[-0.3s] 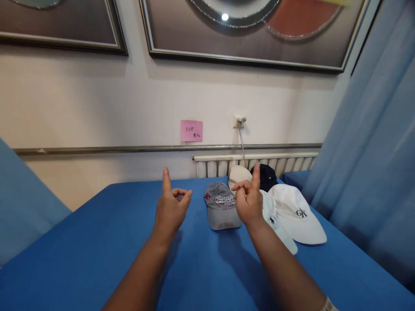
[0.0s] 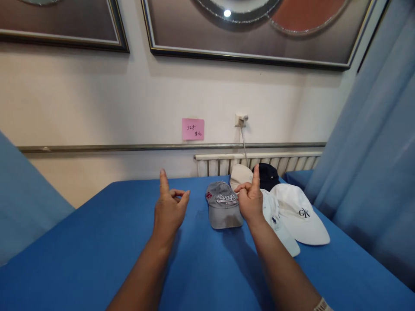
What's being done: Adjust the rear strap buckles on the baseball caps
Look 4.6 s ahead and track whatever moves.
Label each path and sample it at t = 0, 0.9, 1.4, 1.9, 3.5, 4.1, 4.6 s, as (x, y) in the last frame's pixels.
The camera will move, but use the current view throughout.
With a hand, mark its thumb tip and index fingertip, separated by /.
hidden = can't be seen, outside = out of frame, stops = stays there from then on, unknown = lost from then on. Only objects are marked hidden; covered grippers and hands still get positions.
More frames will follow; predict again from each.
gray baseball cap with white lettering: (223, 205) (223, 205) (223, 205) (223, 205) (190, 226) (181, 230) (180, 229)
left hand: (188, 192)/(159, 171) (191, 193)/(166, 172) (197, 209)/(196, 212) (202, 244)/(201, 249) unknown
right hand: (244, 191)/(258, 167) (241, 192)/(252, 169) (231, 201)/(233, 189) (233, 218)/(237, 223) (225, 215)/(221, 218) (207, 234)/(207, 232) (208, 242)/(204, 250)

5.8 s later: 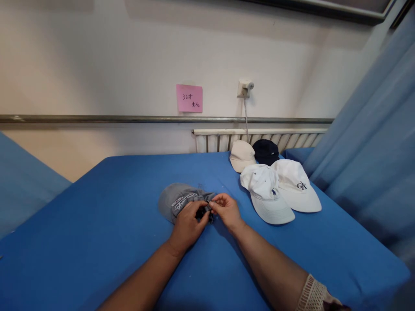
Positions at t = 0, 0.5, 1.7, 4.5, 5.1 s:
right hand: (208, 203)/(213, 202) (212, 199)/(214, 204) (212, 212)/(207, 209) (211, 201)/(214, 198) (208, 203)/(211, 199)

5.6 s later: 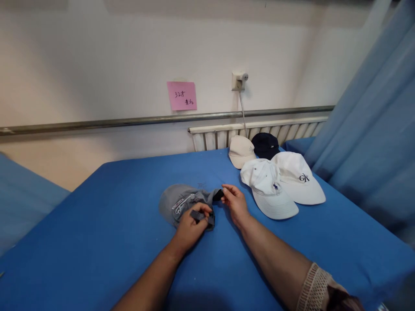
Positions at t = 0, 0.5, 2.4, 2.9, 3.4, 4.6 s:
gray baseball cap with white lettering: (185, 202) (191, 203) (120, 198) stops
pale blue baseball cap: (268, 187) (268, 187) (261, 177) (208, 189) (211, 193) (215, 193)
left hand: (208, 218)/(210, 214) (211, 223)/(217, 214) (167, 199)/(164, 191) (193, 206)/(186, 189) (192, 207)/(190, 207) (208, 216)/(211, 208)
right hand: (223, 189)/(222, 187) (229, 189)/(231, 184) (257, 190)/(260, 184) (236, 198)/(228, 198) (236, 190)/(227, 181) (213, 211)/(209, 207)

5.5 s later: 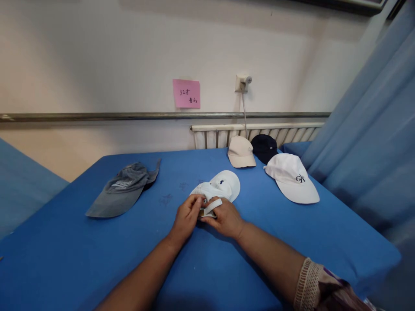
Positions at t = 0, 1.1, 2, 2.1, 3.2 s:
pale blue baseball cap: (217, 188) (217, 188) (213, 191) (212, 194) (213, 168)
left hand: (200, 198)/(206, 201) (205, 210)/(207, 207) (164, 189)/(165, 189) (162, 190)/(166, 191) (188, 198)/(187, 203)
right hand: (202, 219)/(204, 210) (210, 206)/(209, 201) (213, 210)/(213, 209) (221, 201)/(217, 202) (233, 185)/(234, 176)

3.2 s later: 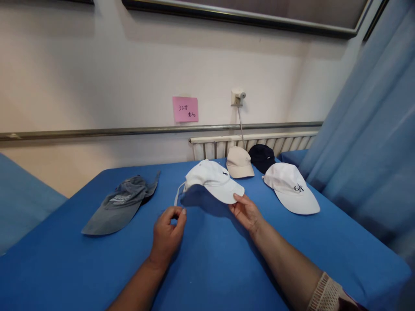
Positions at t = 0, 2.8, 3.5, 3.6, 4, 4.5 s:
pale blue baseball cap: (211, 180) (121, 204) stops
beige baseball cap: (239, 162) (239, 162) (211, 186) (210, 203) (207, 213) (216, 198)
right hand: (232, 196)/(233, 187) (242, 176)/(244, 172) (238, 189)/(240, 187) (238, 189)/(239, 188) (233, 210)/(230, 205) (213, 226)/(207, 206)

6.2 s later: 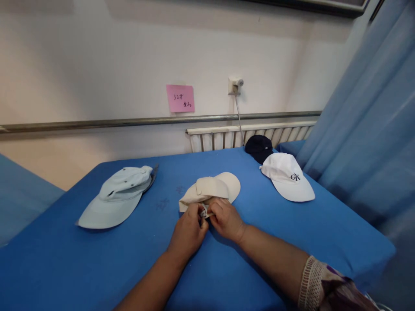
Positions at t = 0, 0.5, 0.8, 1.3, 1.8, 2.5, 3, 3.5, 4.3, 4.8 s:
left hand: (206, 220)/(206, 212) (205, 218)/(207, 209) (205, 216)/(205, 208) (203, 213)/(205, 214) (200, 210)/(204, 206) (191, 204)/(194, 207) (205, 218)/(205, 209) (202, 216)/(202, 220) (211, 217)/(211, 210) unknown
right hand: (212, 213)/(209, 216) (211, 215)/(207, 217) (212, 213)/(210, 215) (210, 214)/(207, 219) (210, 214)/(208, 217) (212, 213)/(210, 217) (219, 207)/(214, 205) (206, 220)/(206, 215) (204, 228)/(200, 216) (212, 204)/(207, 201)

